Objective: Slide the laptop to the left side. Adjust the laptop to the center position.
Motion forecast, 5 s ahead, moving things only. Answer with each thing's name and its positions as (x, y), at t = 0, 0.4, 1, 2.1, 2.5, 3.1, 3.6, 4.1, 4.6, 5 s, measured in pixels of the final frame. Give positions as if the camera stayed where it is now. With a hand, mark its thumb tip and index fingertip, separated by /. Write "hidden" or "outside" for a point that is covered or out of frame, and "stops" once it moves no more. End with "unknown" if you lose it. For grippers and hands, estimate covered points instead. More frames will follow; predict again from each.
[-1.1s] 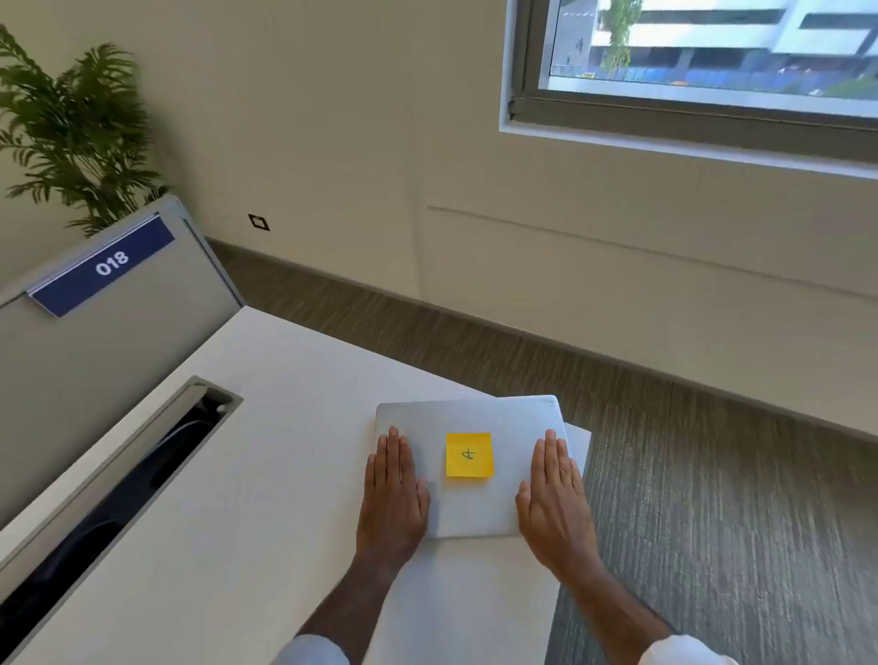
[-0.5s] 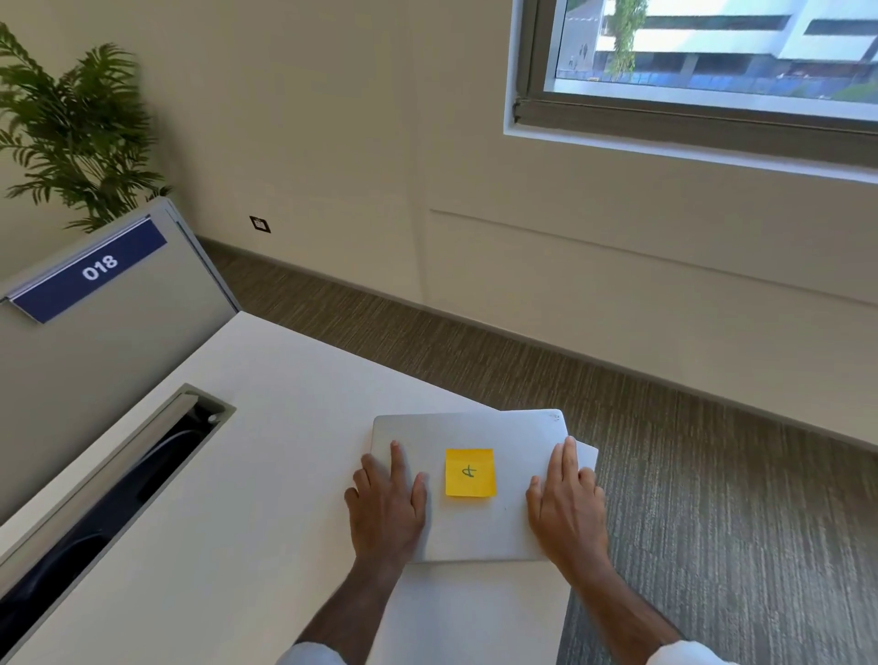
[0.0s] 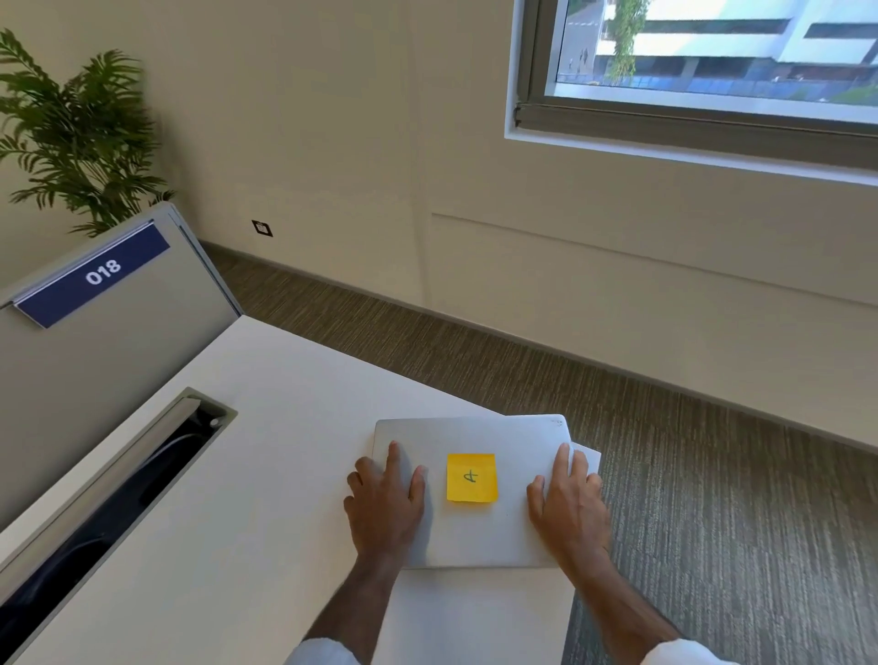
silver laptop with yellow sticky note: (472, 490) (475, 495) (472, 498) (394, 529) (331, 564) outside outside outside outside outside
left hand: (420, 472)/(394, 453) (424, 473)/(394, 452) (417, 470)/(382, 441) (325, 509)/(288, 481) (245, 555)/(203, 525) outside outside outside outside outside
right hand: (539, 487)/(565, 460) (546, 483)/(570, 455) (543, 487)/(570, 456) (471, 500)/(500, 460) (411, 523)/(440, 478) (295, 597)/(325, 536) outside/(207, 613) outside outside outside

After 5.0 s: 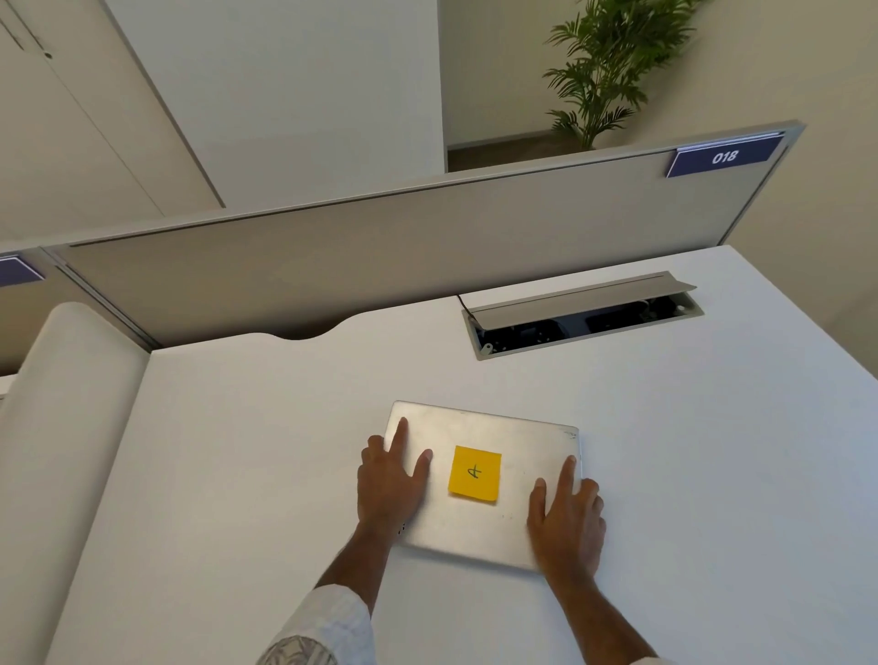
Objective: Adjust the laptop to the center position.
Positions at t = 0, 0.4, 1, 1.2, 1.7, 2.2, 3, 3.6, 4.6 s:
silver laptop with yellow sticky note: (479, 485) (474, 489) (473, 490) (473, 491) (473, 490) (472, 492) (465, 493) stops
left hand: (425, 452)/(398, 421) (422, 465)/(397, 436) (420, 467)/(396, 443) (421, 466)/(397, 443) (434, 457)/(395, 436) (438, 463)/(388, 435) (428, 477)/(370, 460) (419, 478)/(370, 467) (416, 484)/(378, 488)
right hand: (539, 491)/(571, 471) (538, 494)/(568, 477) (531, 498)/(561, 486) (529, 498)/(559, 485) (519, 486)/(567, 468) (516, 489)/(565, 467) (510, 474)/(547, 440) (513, 475)/(547, 447) (508, 483)/(542, 456)

